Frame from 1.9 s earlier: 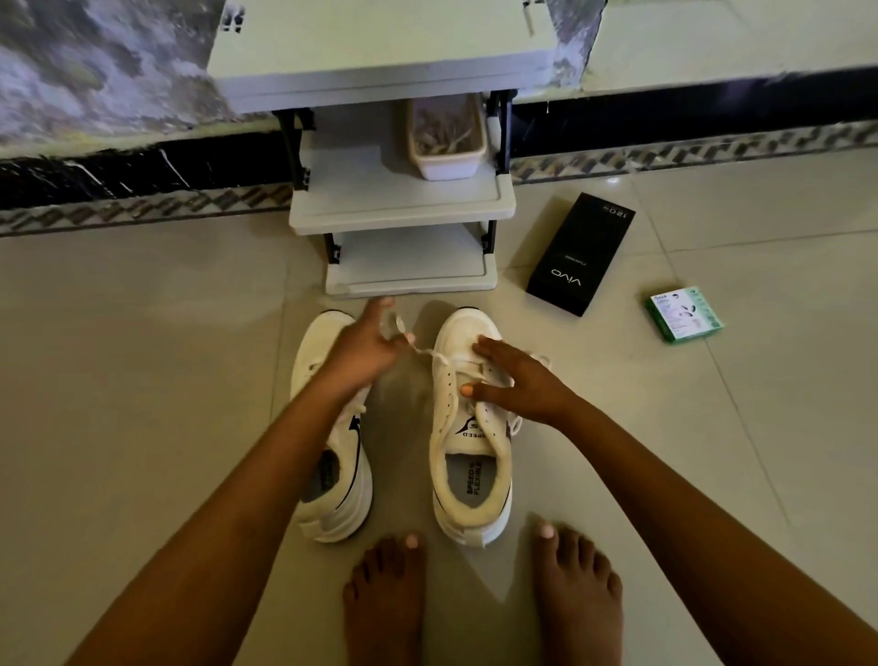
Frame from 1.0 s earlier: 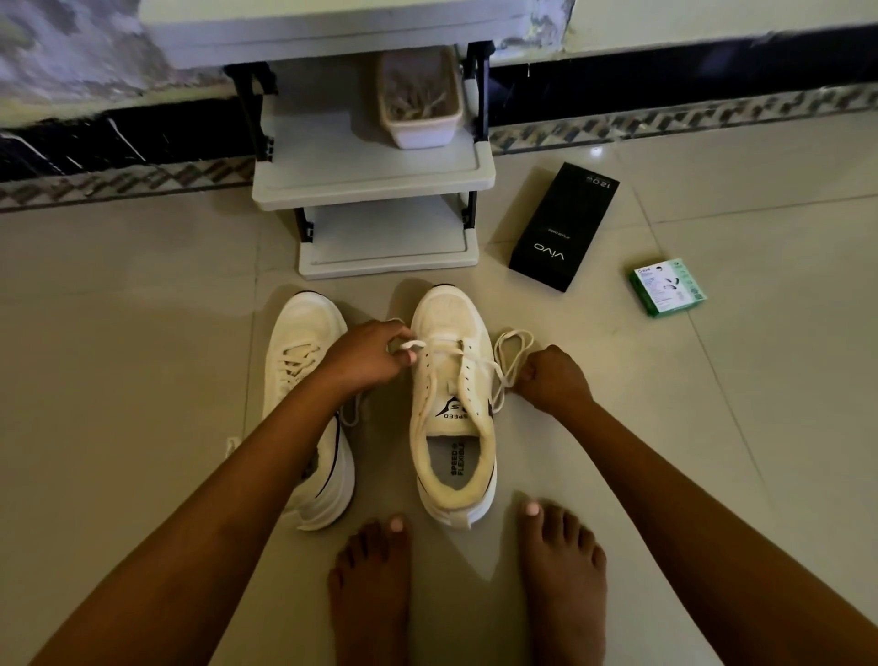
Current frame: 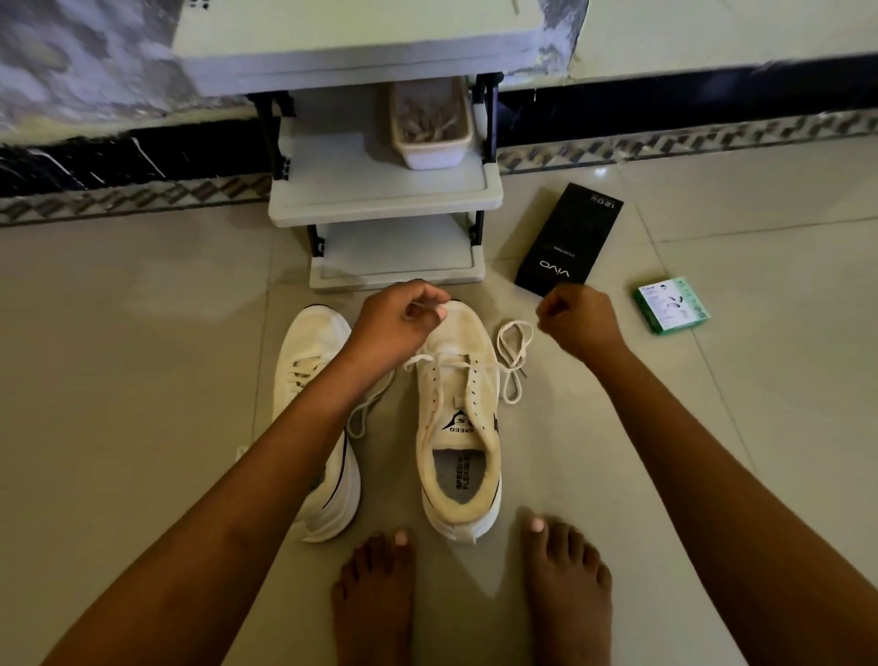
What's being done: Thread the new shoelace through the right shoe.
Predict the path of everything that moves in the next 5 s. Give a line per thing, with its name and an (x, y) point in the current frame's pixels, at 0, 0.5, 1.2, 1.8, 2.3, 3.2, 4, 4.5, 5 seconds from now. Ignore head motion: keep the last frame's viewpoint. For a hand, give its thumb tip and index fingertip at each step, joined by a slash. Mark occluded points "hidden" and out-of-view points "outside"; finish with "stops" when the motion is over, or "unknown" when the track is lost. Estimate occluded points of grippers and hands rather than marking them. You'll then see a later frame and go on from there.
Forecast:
white sneaker: (458, 420) (458, 420) (458, 420) (458, 420) (458, 420) (464, 421) (475, 417) (483, 421) (487, 418)
white shoelace: (460, 363) (479, 364) (473, 301) (428, 305) (439, 406) (461, 413) (487, 347) (475, 362) (504, 343)
left hand: (443, 307)/(450, 297) (433, 329)/(441, 317) (477, 267)/(487, 263) (343, 225)/(368, 224) (452, 329)/(460, 332) (465, 363)/(477, 362) (457, 377)/(452, 327) (474, 372)/(459, 333) (455, 364)/(458, 332)
right hand: (543, 317)/(540, 313) (521, 358)/(529, 368) (480, 253)/(472, 244) (477, 301)/(464, 321) (487, 369)/(489, 358) (473, 367)/(474, 351) (505, 274)/(499, 283) (493, 351)/(503, 354) (524, 276)/(533, 261)

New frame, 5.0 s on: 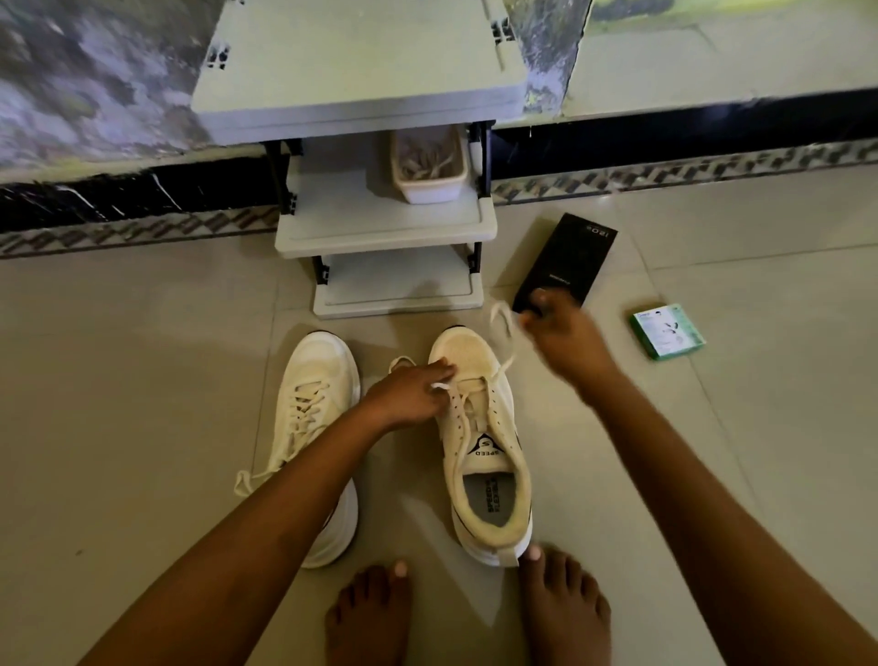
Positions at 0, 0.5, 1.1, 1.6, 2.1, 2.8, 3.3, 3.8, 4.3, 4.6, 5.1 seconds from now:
white shoelace: (497, 371) (465, 389) (414, 378) (442, 380) (556, 186) hidden hidden hidden hidden (418, 214) (440, 401)
left hand: (452, 389)/(456, 358) (441, 387)/(438, 386) (364, 390)/(375, 391) (390, 378)/(393, 382) outside unknown
right hand: (517, 305)/(526, 290) (488, 367)/(492, 354) (468, 391)/(476, 359) (532, 340)/(516, 358) outside unknown

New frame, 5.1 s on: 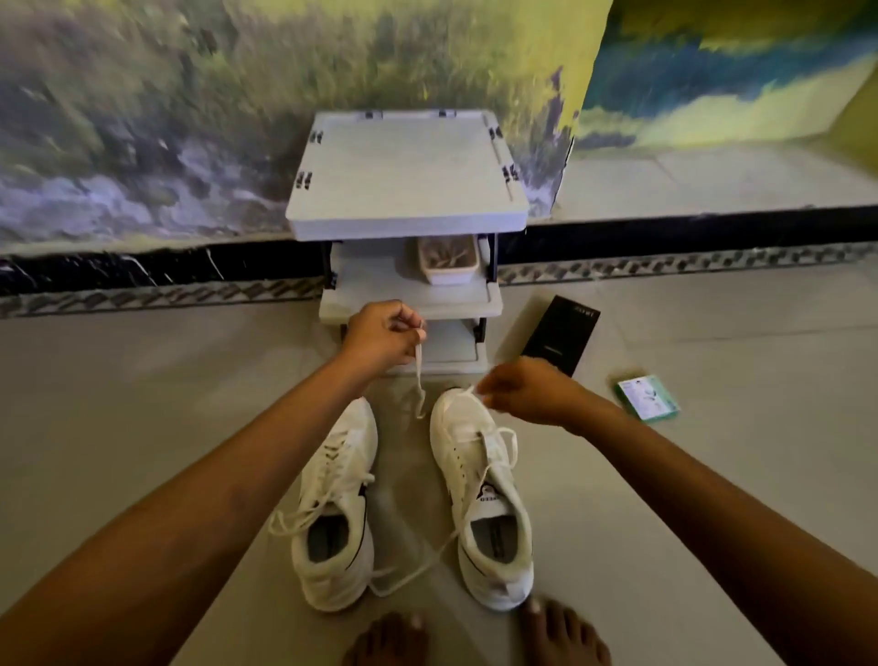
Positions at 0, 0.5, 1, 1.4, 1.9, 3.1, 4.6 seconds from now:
white sneaker: (483, 494) (483, 494) (486, 489) (469, 490) stops
white shoelace: (460, 446) (444, 439) (455, 443) (469, 440) (477, 445) (501, 430) (456, 418)
left hand: (420, 335)/(422, 330) (436, 374)/(437, 370) (468, 421)/(475, 415) (473, 440)/(478, 439) (472, 446)/(475, 445) (470, 459)/(450, 412) (446, 386)/(457, 396)
right hand: (486, 399)/(476, 390) (489, 424)/(487, 433) (475, 470)/(485, 432) (475, 454)/(479, 426) (485, 454)/(479, 444) (523, 344)/(512, 360) (447, 430)/(440, 409)

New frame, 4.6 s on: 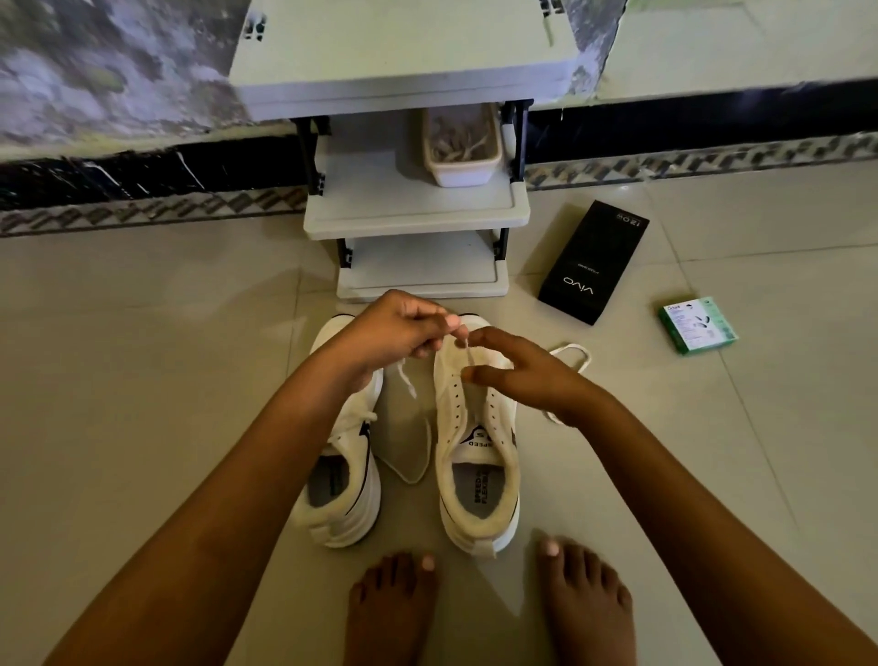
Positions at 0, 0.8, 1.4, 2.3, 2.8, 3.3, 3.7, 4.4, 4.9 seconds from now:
white shoelace: (468, 354) (478, 339) (477, 368) (490, 363) (491, 365) (482, 356) (485, 370) (525, 368) (517, 368)
left hand: (456, 317)/(470, 328) (472, 328)/(482, 324) (447, 344)/(473, 338) (462, 371)/(477, 358) (462, 375)/(467, 373) (476, 351)/(486, 345) (495, 417)/(472, 360) (443, 398)/(457, 381) (449, 380)/(458, 380)
right hand: (457, 367)/(450, 342) (465, 346)/(454, 357) (493, 337)/(484, 301) (515, 343)/(507, 362) (522, 344)/(510, 362) (484, 356)/(475, 362) (490, 357)/(485, 361) (474, 375)/(467, 377) (470, 377)/(460, 378)

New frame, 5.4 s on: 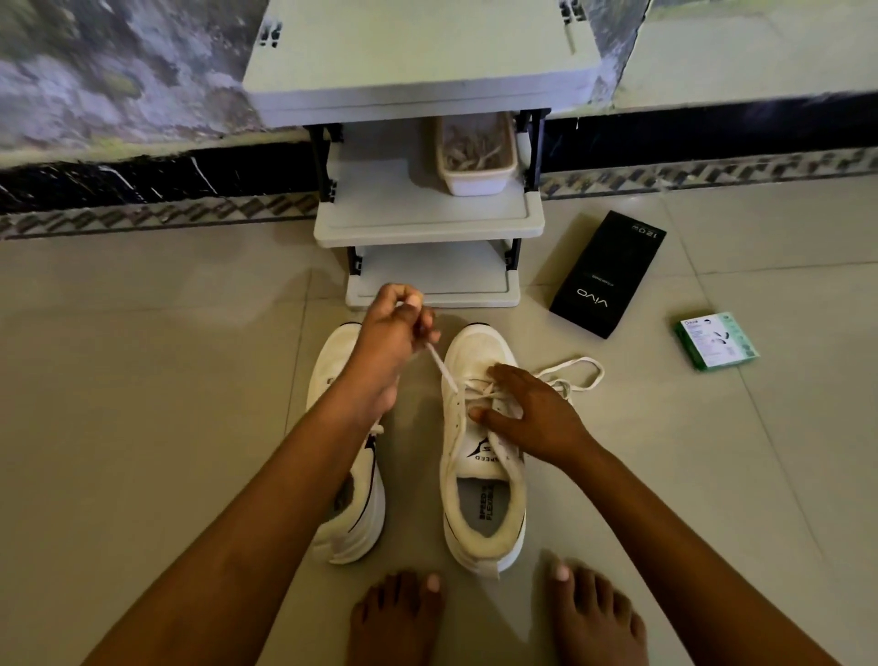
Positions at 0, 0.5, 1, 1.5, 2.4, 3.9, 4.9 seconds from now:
white shoelace: (453, 382) (445, 372) (454, 373) (456, 372) (427, 346) (472, 387) (507, 388)
left hand: (416, 298)/(427, 302) (406, 300)/(415, 309) (442, 336)/(442, 339) (453, 347)/(447, 340) (391, 287)/(395, 287) (453, 368)/(466, 366) (476, 402)/(477, 391)
right hand: (471, 407)/(489, 359) (469, 411)/(489, 361) (470, 410)/(490, 361) (470, 411)/(488, 362) (466, 421)/(490, 361) (462, 417)/(491, 389) (497, 422)/(483, 406)

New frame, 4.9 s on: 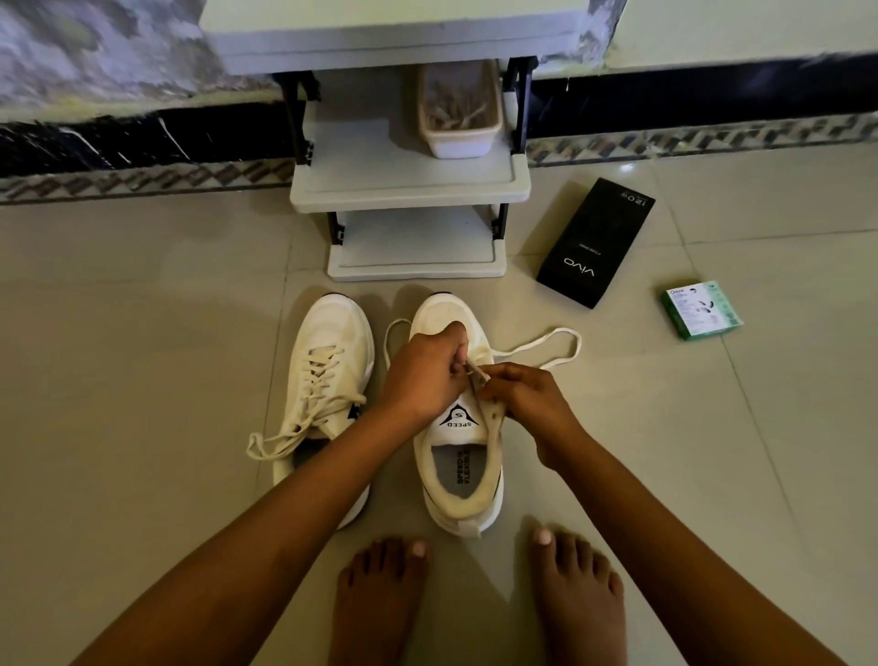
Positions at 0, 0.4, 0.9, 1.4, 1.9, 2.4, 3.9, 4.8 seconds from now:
white shoelace: (491, 357) (490, 355) (467, 360) (461, 368) (475, 369) (497, 354) (471, 368) (486, 313)
left hand: (461, 371)/(461, 360) (464, 362)/(460, 356) (454, 380)/(439, 336) (455, 382)/(441, 341) (452, 387)/(443, 342) (453, 388)/(444, 343) (456, 383)/(445, 340) (411, 302)/(416, 324)
right hand: (481, 390)/(467, 375) (478, 374)/(467, 366) (491, 348)/(492, 351) (475, 366)/(481, 366) (484, 315)/(484, 324) (529, 261)/(518, 275) (473, 359)/(481, 358) (560, 261)/(541, 258)

